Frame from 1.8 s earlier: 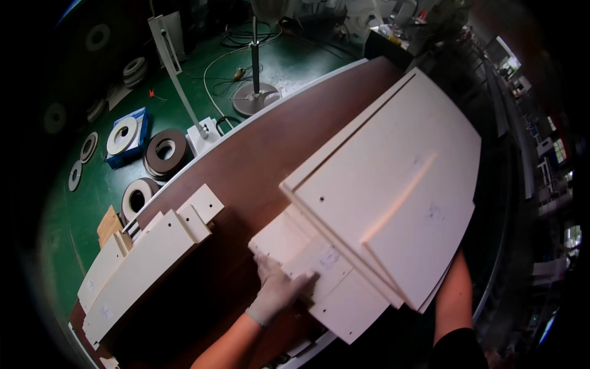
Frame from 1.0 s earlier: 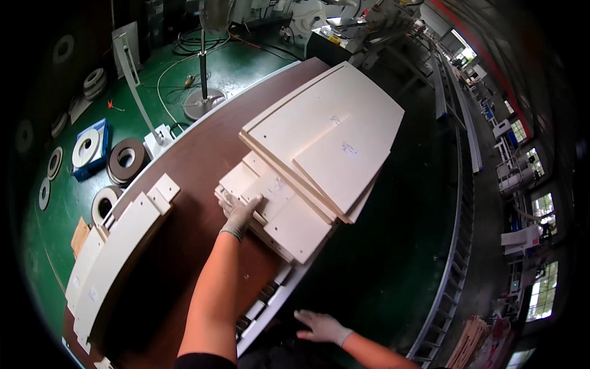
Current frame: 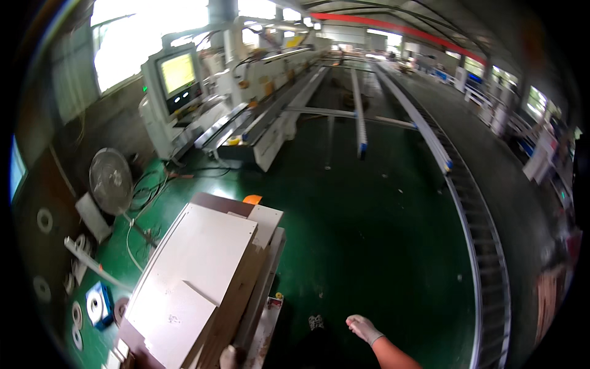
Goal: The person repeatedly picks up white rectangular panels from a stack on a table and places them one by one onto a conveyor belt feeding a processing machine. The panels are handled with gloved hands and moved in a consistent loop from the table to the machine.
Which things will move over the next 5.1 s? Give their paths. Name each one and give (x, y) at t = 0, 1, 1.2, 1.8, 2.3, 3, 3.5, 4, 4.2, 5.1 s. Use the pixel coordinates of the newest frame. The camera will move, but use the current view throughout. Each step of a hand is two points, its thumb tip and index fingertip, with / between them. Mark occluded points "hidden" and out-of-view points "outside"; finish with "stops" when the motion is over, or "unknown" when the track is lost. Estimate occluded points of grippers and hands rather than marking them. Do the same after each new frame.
small white panel: (177, 323) (232, 284) (248, 213) (266, 123) (262, 115) (265, 108) (277, 104) hidden hidden hidden
left hand: (232, 348)/(242, 349) (241, 295)/(248, 294) (260, 229)/(261, 230) (271, 140)/(271, 143) (260, 127)/(256, 129) (262, 134)/(260, 137) (263, 131)/(260, 134) (262, 131)/(259, 134) (251, 146)/(246, 151) (270, 251)/(269, 257)
right hand: (350, 323)/(349, 323) (360, 181)/(360, 184) (329, 157)/(326, 160) (285, 130)/(283, 135) (277, 125)/(276, 128) (278, 115)/(280, 120) (288, 106)/(286, 112) (284, 115)/(284, 115) (266, 126)/(265, 125) (249, 138)/(252, 139)

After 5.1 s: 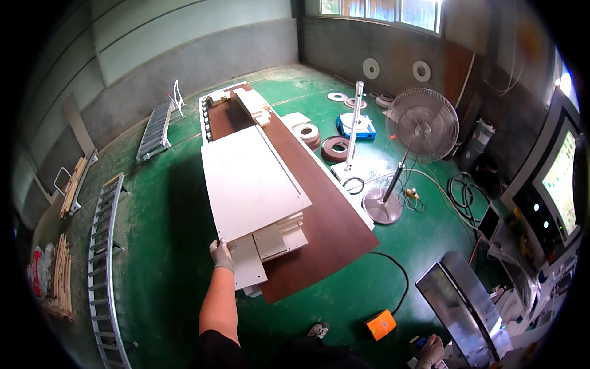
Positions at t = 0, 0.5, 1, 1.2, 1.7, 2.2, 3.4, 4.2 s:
large white grooved panel: (254, 183) (267, 222) (280, 253) (295, 262) (397, 319) outside outside hidden
left hand: (221, 240)/(221, 238) (283, 291)/(287, 290) (262, 296)/(275, 293) (227, 265)/(241, 262) (330, 288)/(338, 291) (387, 336)/(387, 337) outside/(370, 364) (362, 356)/(355, 350)
right hand: (434, 334)/(433, 339) (410, 324)/(410, 325) (349, 306)/(343, 299) (376, 322)/(370, 317) outside outside outside unknown

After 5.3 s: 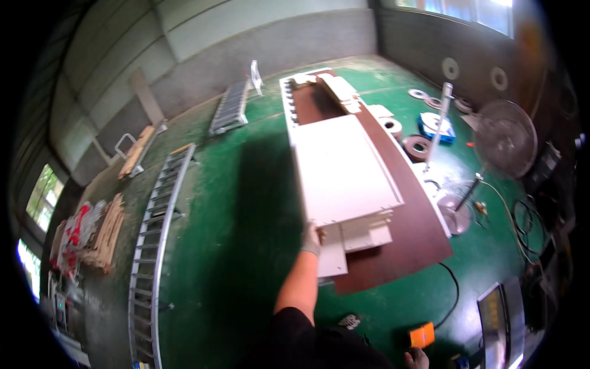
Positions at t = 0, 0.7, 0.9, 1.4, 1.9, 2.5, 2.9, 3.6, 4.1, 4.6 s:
large white grooved panel: (346, 168) (349, 231) (370, 251) (459, 334) outside hidden hidden hidden hidden hidden
left hand: (311, 220)/(317, 227) (342, 297)/(349, 303) (308, 257)/(322, 255) (399, 278)/(408, 284) (453, 343)/(449, 352) outside (456, 368)/(469, 359) (449, 368)/(460, 359) outside/(467, 360) (327, 240)/(328, 246)
right hand: (405, 353)/(411, 347) (394, 288)/(385, 284) (421, 315)/(414, 306) outside outside outside outside unknown

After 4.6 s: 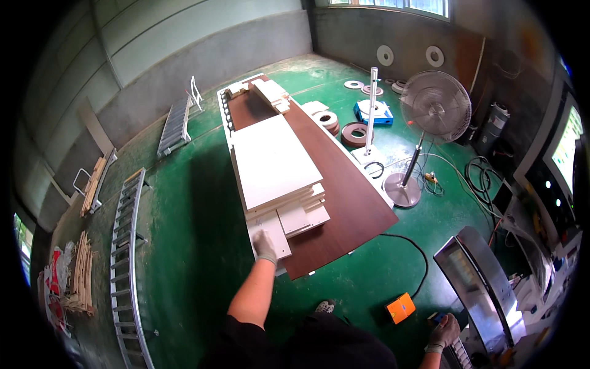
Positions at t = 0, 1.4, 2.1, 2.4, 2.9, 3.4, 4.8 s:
plain white rectangular panel: (274, 161) (294, 187) (365, 250) (421, 311) (432, 365) outside hidden
left hand: (273, 228)/(275, 234) (302, 238)/(305, 239) (303, 240)/(313, 240) (379, 274)/(385, 278) (423, 318)/(419, 323) (432, 326)/(424, 333) (364, 319)/(357, 315)
right hand: (449, 317)/(452, 318) (358, 260)/(354, 261) (407, 318)/(401, 318) outside outside outside unknown

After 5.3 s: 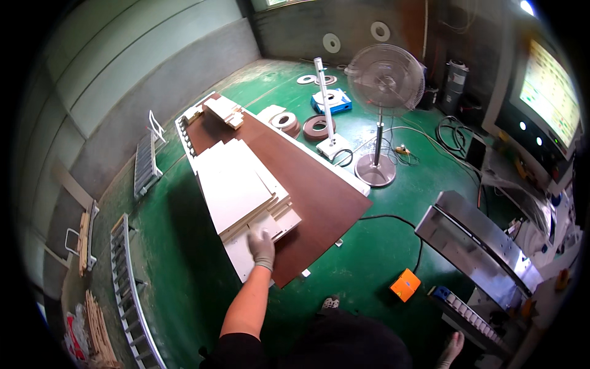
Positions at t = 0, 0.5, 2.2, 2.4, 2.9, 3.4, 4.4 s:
plain white rectangular panel: (230, 187) (238, 193) (296, 234) (356, 243) (437, 297) (484, 326) (519, 344)
left hand: (258, 233)/(255, 230) (221, 232)/(217, 241) (280, 268)/(289, 269) (327, 282)/(333, 284) (396, 300)/(398, 299) (441, 305)/(435, 312) (443, 311)/(451, 298)
right hand: (455, 331)/(453, 330) (413, 327)/(413, 327) (382, 280)/(373, 279) (420, 322)/(412, 317) outside/(406, 365) outside/(425, 364) outside

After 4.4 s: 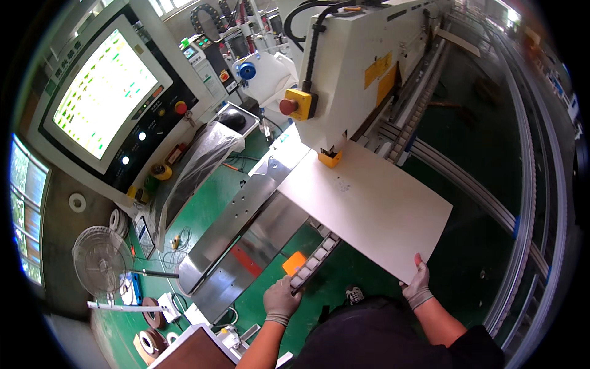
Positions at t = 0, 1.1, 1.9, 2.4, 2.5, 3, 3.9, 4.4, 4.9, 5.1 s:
plain white rectangular panel: (369, 203) hidden hidden hidden hidden hidden (452, 55) stops
white grooved panel with corner holes: outside outside outside outside outside outside (234, 345) (293, 313) (314, 274) (331, 252)
left hand: (302, 289)/(289, 279) outside outside outside outside outside (224, 360)/(227, 351) (272, 328)/(277, 326) (246, 307)/(223, 286) (244, 309)/(220, 288)
right hand: (418, 252)/(409, 256) (303, 302)/(302, 305) (300, 330)/(304, 326) (301, 326)/(303, 324) (289, 331)/(291, 327) outside (333, 326)/(331, 316) (366, 335)/(364, 327) (377, 311)/(370, 305) (392, 294)/(385, 290)

